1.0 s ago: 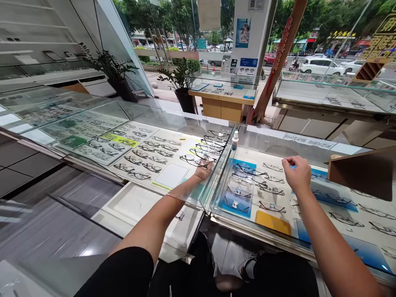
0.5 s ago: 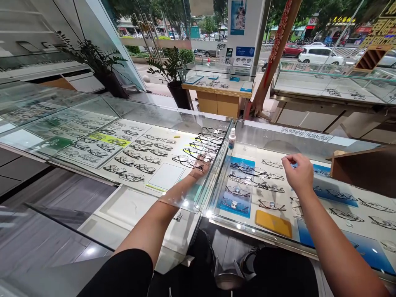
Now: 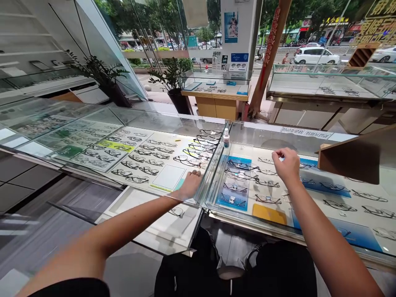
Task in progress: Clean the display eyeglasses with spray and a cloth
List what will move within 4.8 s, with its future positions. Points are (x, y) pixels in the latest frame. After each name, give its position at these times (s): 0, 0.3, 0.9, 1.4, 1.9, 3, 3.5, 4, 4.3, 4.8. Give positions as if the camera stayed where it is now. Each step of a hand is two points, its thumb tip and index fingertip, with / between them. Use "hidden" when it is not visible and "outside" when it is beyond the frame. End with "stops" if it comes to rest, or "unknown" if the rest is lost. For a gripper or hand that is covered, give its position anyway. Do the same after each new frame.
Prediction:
thin dark-framed eyeglasses bunch: (241, 170) (241, 170) (241, 170) (240, 172) (187, 215) (195, 185) (196, 186) (197, 185) (197, 183) (198, 181)

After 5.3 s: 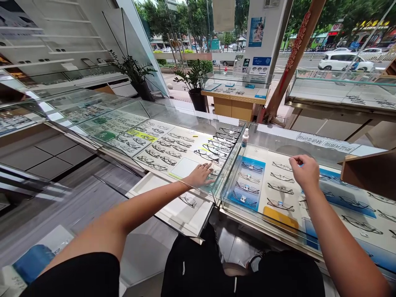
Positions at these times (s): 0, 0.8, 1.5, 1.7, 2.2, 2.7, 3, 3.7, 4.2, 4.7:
black round-framed eyeglasses bunch: (209, 152) (209, 152) (206, 153) (206, 153) (209, 154) (165, 180) (161, 208) (177, 170) stops
left hand: (213, 180)/(213, 172) (156, 200)/(154, 203) (136, 206)/(144, 207) (136, 207)/(145, 207) (133, 210)/(143, 209) (124, 190)/(134, 194) (151, 154)/(152, 152) (161, 146)/(154, 139) (160, 145)/(154, 139) unknown
right hand: (292, 160)/(291, 163) (288, 155)/(289, 156) (206, 156)/(213, 154) (207, 155)/(211, 154) (210, 156)/(212, 158) (174, 183)/(176, 184) (171, 208)/(171, 209) (180, 171)/(181, 172) (179, 173)/(181, 175) (180, 167)/(184, 169)

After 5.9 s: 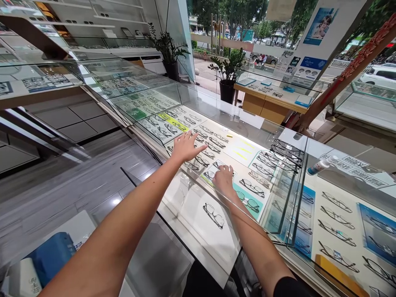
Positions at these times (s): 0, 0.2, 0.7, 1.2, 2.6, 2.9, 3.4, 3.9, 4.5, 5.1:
black-framed eyeglasses bunch: (283, 158) (283, 158) (283, 158) (281, 155) (223, 168) (233, 154) (231, 158) stops
left hand: (207, 145)/(198, 134) (207, 145)/(199, 134) (196, 138)/(181, 134) (196, 137)/(182, 133) stops
right hand: (217, 177)/(215, 178) (216, 184)/(216, 185) (265, 240)/(276, 259) (282, 163)/(284, 163) (230, 170)/(228, 172) (234, 156)/(233, 158) (233, 160)/(232, 161) (235, 162)/(232, 162) (236, 160)/(232, 160) (240, 151)/(243, 149)

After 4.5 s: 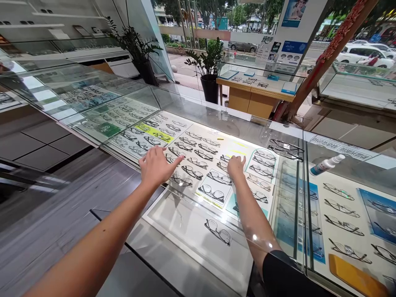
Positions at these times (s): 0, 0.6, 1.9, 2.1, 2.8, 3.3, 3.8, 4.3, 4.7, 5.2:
black-framed eyeglasses bunch: (286, 148) (286, 148) (286, 148) (286, 148) (286, 148) (286, 148) (286, 148) (286, 144) (281, 147) (238, 267)
right hand: (232, 165)/(228, 165) (234, 154)/(237, 150) (194, 170)/(204, 159) (191, 209)/(197, 191) (255, 208)/(251, 205) (253, 210)/(249, 208) outside (290, 152)/(289, 149) (287, 153)/(287, 153) (260, 282)/(263, 290)

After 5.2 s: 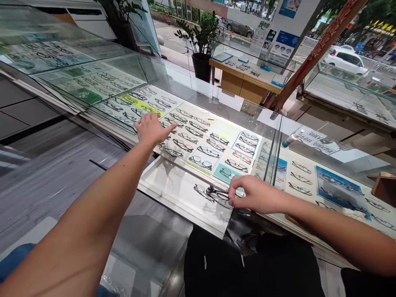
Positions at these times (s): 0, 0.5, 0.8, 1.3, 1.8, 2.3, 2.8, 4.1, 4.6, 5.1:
black-framed eyeglasses bunch: (218, 195) (201, 180) (191, 148) (216, 127) (224, 131) stops
left hand: (176, 122)/(159, 115) (177, 124)/(159, 115) (175, 123)/(157, 116) (174, 124)/(158, 116) (172, 124)/(157, 118) (172, 125)/(158, 118) (172, 125)/(158, 118) (172, 125)/(158, 118) (173, 125)/(158, 118) (163, 120)/(157, 119)
right hand: (233, 201)/(234, 204) (205, 179)/(204, 181) (195, 151)/(194, 152) (218, 130)/(216, 132) (226, 132)/(224, 133) (227, 135)/(225, 135) (226, 136)/(225, 135) (222, 133)/(225, 131) (209, 126)/(209, 125) (182, 180)/(175, 183)

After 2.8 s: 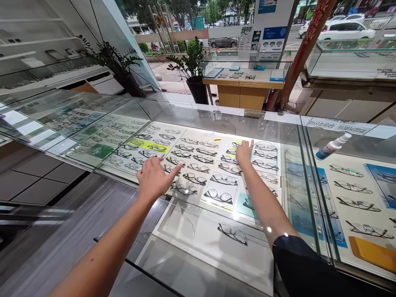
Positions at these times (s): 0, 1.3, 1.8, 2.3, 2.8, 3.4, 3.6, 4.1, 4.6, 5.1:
left hand: (179, 164)/(163, 159) (179, 164)/(163, 160) (179, 164)/(163, 160) (167, 164)/(162, 163) (162, 198)/(156, 199) (186, 186)/(183, 187) (187, 175)/(184, 176) (188, 171)/(187, 173) (193, 170)/(195, 175) (190, 167)/(193, 175)
right hand: (240, 152)/(238, 151) (234, 150)/(236, 146) (219, 150)/(218, 148) (204, 235)/(196, 241) (258, 229)/(250, 200) (259, 222)/(250, 202) (259, 219)/(249, 201) (260, 216)/(250, 200) stops

